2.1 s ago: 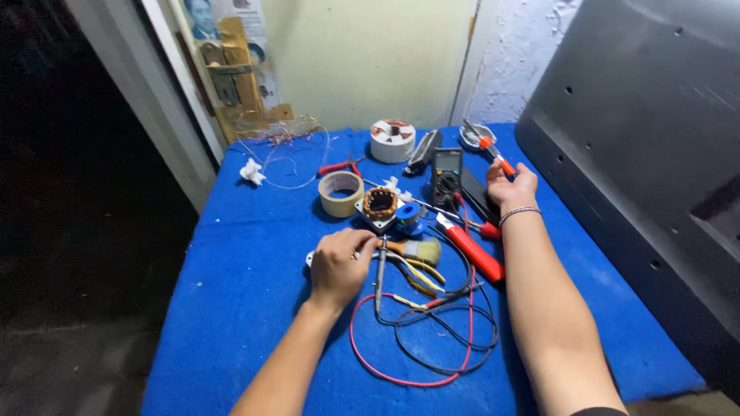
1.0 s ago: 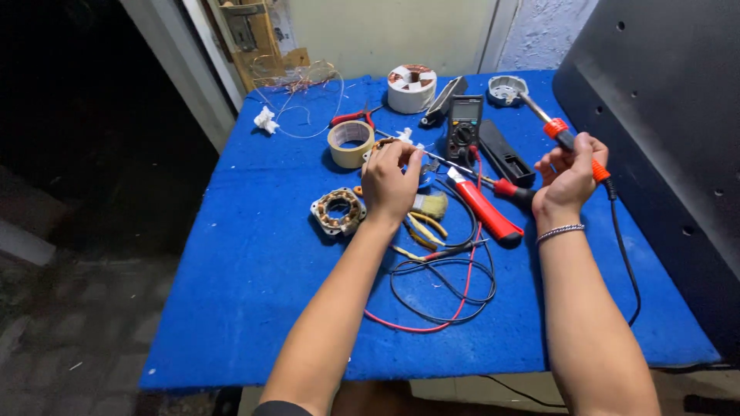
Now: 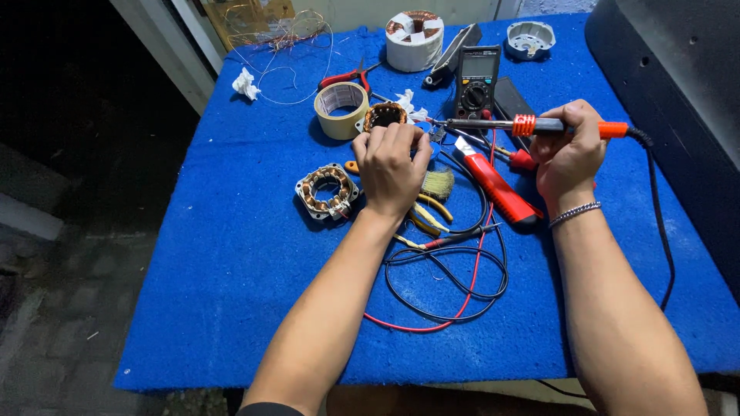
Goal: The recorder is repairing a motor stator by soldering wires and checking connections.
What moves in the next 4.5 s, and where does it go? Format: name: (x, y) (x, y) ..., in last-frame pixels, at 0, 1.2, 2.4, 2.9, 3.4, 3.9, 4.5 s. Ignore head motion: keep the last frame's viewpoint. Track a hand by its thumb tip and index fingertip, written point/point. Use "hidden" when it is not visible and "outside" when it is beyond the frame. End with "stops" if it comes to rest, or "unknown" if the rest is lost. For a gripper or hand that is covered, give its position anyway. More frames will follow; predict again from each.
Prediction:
orange and black soldering iron: (546, 126) (543, 126) (540, 125) (540, 126) (546, 124) (535, 121) (447, 172)
left hand: (427, 136)/(420, 138) (426, 135)/(419, 139) (425, 135)/(417, 139) (424, 135)/(417, 138) (427, 135)/(419, 139) (322, 142)/(316, 145) (317, 199)/(312, 200)
right hand: (572, 107)/(557, 124) (570, 107)/(551, 125) (565, 108)/(549, 123) (566, 108)/(548, 124) (573, 106)/(555, 122) (567, 113)/(534, 123) (460, 156)/(448, 166)

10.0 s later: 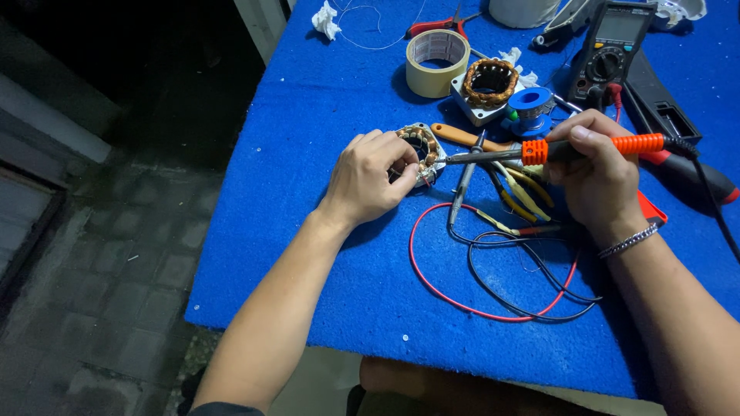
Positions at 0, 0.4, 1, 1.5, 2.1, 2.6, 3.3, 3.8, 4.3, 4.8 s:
orange and black soldering iron: (557, 150) (556, 150) (557, 150) (559, 149) outside (689, 40) (697, 64) stops
left hand: (413, 166)/(406, 167) (413, 167)/(406, 167) (414, 166)/(407, 167) (407, 152)/(408, 142) (398, 140)/(401, 129) (399, 143)/(400, 131) (408, 144)/(409, 137) (404, 164)/(405, 157) (412, 158)/(412, 151) (411, 159)/(414, 150)
right hand: (580, 132)/(557, 142) (579, 132)/(556, 141) (580, 132)/(557, 141) (583, 131)/(561, 137) outside (719, 41)/(681, 33) (726, 113)/(725, 96) (631, 241)/(632, 241) (609, 228)/(613, 235) (636, 240)/(622, 244)

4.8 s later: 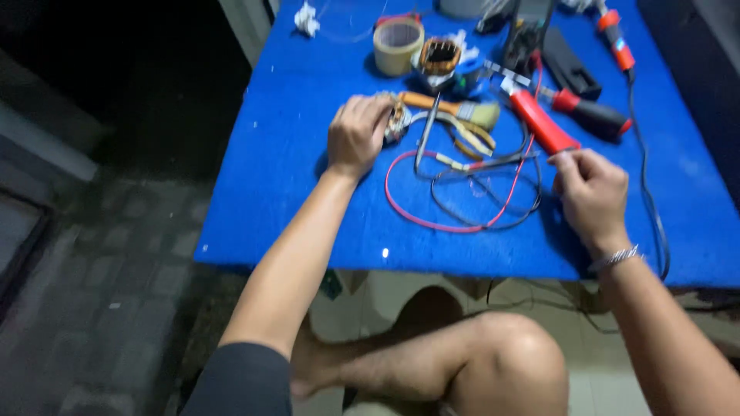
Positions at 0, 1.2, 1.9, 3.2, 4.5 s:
yellow-handled pliers: (466, 135) (466, 135) (460, 133) (463, 63) (435, 91)
left hand: (389, 110)/(390, 101) (402, 82)/(401, 68) (400, 85)/(400, 73) (399, 85)/(399, 75) (405, 83)/(403, 81)
right hand: (560, 154)/(554, 162) (514, 75)/(523, 62) (467, 130)/(476, 128) (487, 60)/(487, 29) (427, 103)/(436, 113)

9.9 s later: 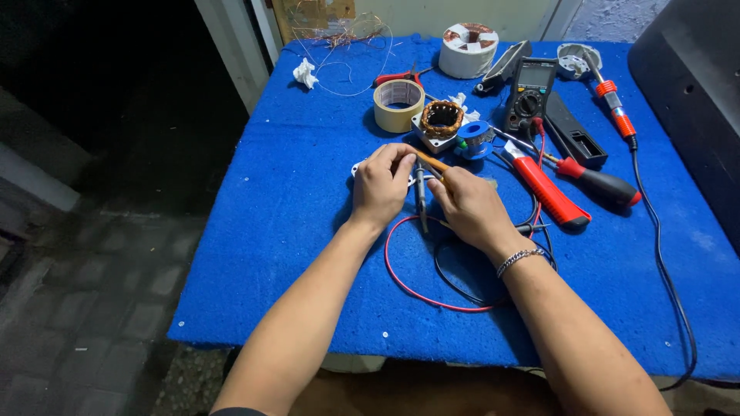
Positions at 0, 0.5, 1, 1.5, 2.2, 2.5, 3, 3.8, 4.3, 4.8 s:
yellow-handled pliers: (437, 177) (435, 175) (434, 170) (440, 159) (446, 154) (441, 160) stops
right hand: (429, 185)/(439, 186) (427, 185)/(443, 187) (427, 178)/(445, 182) (437, 167)/(453, 173) (440, 162)/(458, 170) (436, 169)/(456, 173) (434, 178)/(453, 179) stops

